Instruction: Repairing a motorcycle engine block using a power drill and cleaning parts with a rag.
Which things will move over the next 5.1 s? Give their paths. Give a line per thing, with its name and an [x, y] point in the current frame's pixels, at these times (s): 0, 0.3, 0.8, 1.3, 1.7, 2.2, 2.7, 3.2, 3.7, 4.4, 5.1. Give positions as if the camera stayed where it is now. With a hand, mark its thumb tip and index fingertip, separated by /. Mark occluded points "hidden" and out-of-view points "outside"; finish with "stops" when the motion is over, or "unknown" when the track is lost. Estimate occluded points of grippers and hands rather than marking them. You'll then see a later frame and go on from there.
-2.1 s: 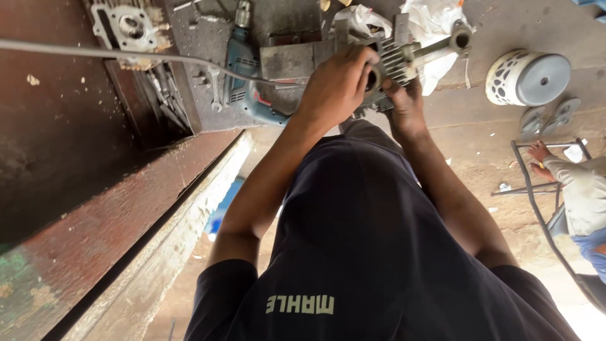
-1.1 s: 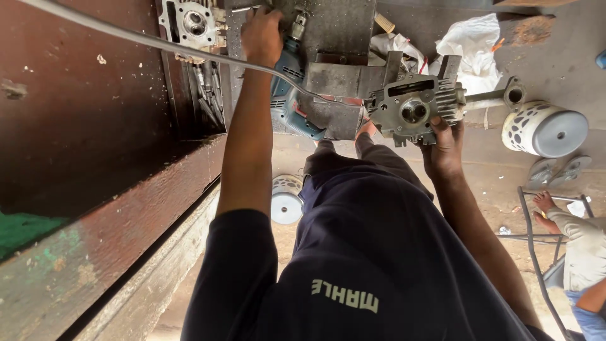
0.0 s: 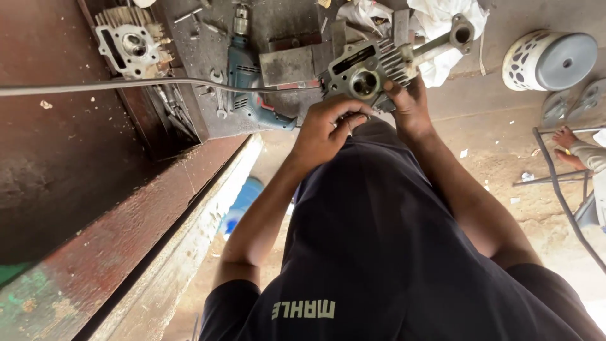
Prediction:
cylinder head with intake pipe: [371, 74] [374, 73] [379, 64] [323, 12] outside outside stops
bare finned cylinder head: [133, 45] [133, 45] [133, 45] [133, 45] [133, 45] [140, 36] [232, 61] [382, 74] [395, 58] [388, 61] [377, 56]
metal vise handle: hidden hidden hidden [395, 105] [395, 105] [395, 105] [395, 105] [417, 104] [429, 102] [417, 39] hidden
left hand: [365, 118]/[369, 109] [378, 98]/[362, 68] [385, 103]/[378, 27] unknown
right hand: [388, 84]/[396, 55] [387, 84]/[398, 52] [412, 63]/[408, 37] [459, 76]/[455, 67] [430, 82]/[429, 76] [417, 100]/[419, 93] [430, 99]/[432, 91] [418, 110]/[421, 96] [431, 112]/[427, 117] [406, 16]/[401, 15] [397, 59]/[387, 58]

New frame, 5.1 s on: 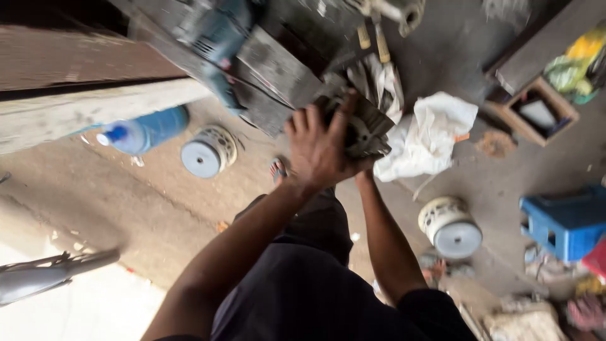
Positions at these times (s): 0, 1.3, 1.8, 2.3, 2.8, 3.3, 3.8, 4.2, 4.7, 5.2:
bare finned cylinder head: [355, 123] [394, 119] stops
teal power drill: [220, 33] [203, 91] [245, 187] [307, 202] [314, 212] [319, 214] [318, 215] [321, 215] [324, 213] [338, 215]
left hand: [371, 161]/[347, 90] [215, 119]/[180, 76] [221, 215]/[211, 173] [292, 245]/[292, 189] [301, 255]/[298, 200] [306, 262]/[303, 202] [308, 257]/[306, 199] [308, 255]/[306, 198] [312, 261]/[311, 202] [322, 259]/[322, 201]
right hand: [368, 141]/[366, 132] [326, 202]/[329, 196] [280, 170]/[274, 156] [334, 167]/[330, 159] [347, 177]/[330, 176] [355, 180]/[338, 177] [342, 185]/[334, 178] [347, 189]/[339, 179] [349, 185]/[340, 176] [364, 189]/[353, 177]

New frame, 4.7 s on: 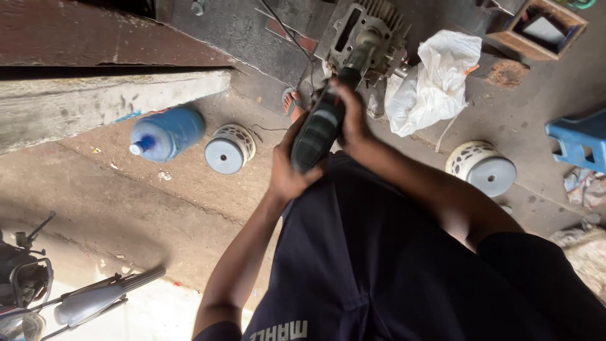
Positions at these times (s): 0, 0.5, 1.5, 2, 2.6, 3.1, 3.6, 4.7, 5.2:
teal power drill: [322, 124] [335, 120] [323, 117] [309, 129] [308, 139] [314, 151] [327, 158] [331, 126] [322, 137]
left hand: [324, 165]/[305, 112] [333, 161]/[316, 108] [326, 163]/[305, 112] [315, 171]/[293, 121] [314, 177]/[292, 130] [315, 186]/[295, 134] [325, 195]/[311, 150] [332, 174]/[313, 126] [328, 170]/[311, 129]
right hand: [336, 82]/[326, 84] [350, 78]/[337, 79] [335, 79]/[327, 78] [316, 89]/[308, 88] [313, 99]/[305, 99] [322, 110]/[310, 113] [340, 125]/[331, 127] [340, 84]/[333, 89] [329, 91]/[323, 94]

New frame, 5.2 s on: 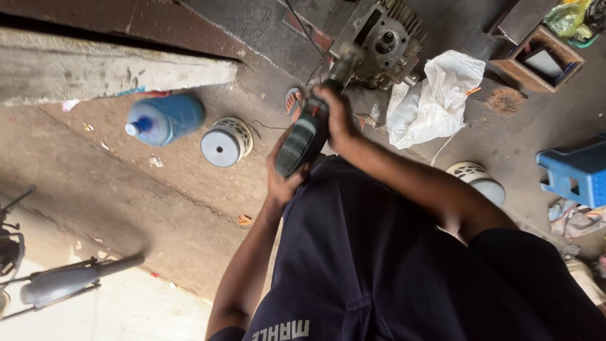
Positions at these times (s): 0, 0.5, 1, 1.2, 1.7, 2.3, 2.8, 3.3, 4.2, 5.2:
teal power drill: [307, 133] [310, 133] [312, 126] [321, 102] [318, 107] [310, 118] [303, 106] [329, 104] [332, 102] [313, 103]
left hand: [308, 167]/[297, 123] [309, 167]/[299, 123] [317, 160]/[298, 117] [326, 144]/[307, 98] [326, 144]/[304, 97] [316, 154]/[296, 110] [311, 148]/[292, 102] [325, 147]/[309, 99] [334, 140]/[317, 97] [316, 143]/[300, 100]
right hand: [319, 87]/[313, 90] [325, 86]/[318, 89] [318, 92]/[316, 91] [333, 72]/[327, 73] [327, 75]/[322, 76] [314, 87]/[311, 87] [311, 75]/[308, 78] [336, 78]/[330, 75] [340, 71]/[335, 70] [320, 75]/[318, 74]

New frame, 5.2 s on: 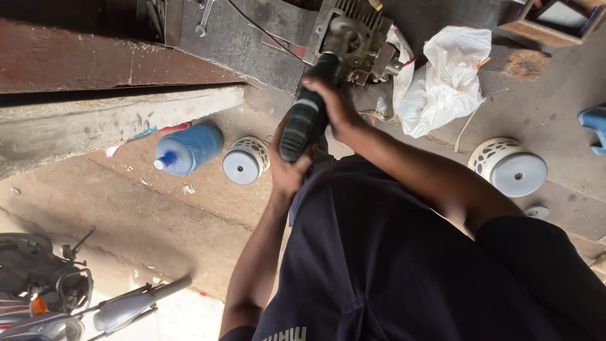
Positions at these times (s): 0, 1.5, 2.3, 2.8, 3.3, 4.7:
teal power drill: [306, 114] [342, 105] [328, 123] [331, 126] [336, 127] [319, 150]
left hand: [313, 151]/[294, 113] [338, 140]/[322, 97] [331, 157]/[315, 114] [336, 164]/[319, 118] [338, 162]/[324, 119] [319, 185]/[304, 144]
right hand: [307, 87]/[308, 85] [350, 71]/[344, 70] [339, 90]/[337, 85] [341, 99]/[341, 94] [351, 101]/[347, 97] [326, 127]/[323, 124]

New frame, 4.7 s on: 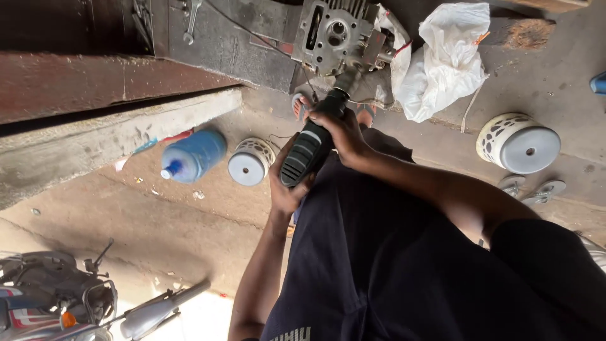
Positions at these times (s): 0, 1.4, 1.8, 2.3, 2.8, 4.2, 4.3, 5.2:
teal power drill: [312, 142] [307, 145] [306, 147] [303, 152] [299, 142] [272, 102] [259, 88] [182, 8]
left hand: [314, 178]/[297, 137] [314, 177]/[292, 139] [313, 182]/[291, 142] [308, 183]/[288, 144] [303, 175]/[285, 136] [267, 138]/[265, 128] [245, 125]/[239, 108] [156, 17]/[180, 22]
right hand: [317, 118]/[314, 115] [309, 117]/[306, 111] [308, 121]/[307, 115] [298, 123]/[298, 119] [294, 112]/[293, 108] [280, 68]/[287, 72] [271, 57]/[284, 59] outside/[212, 6]

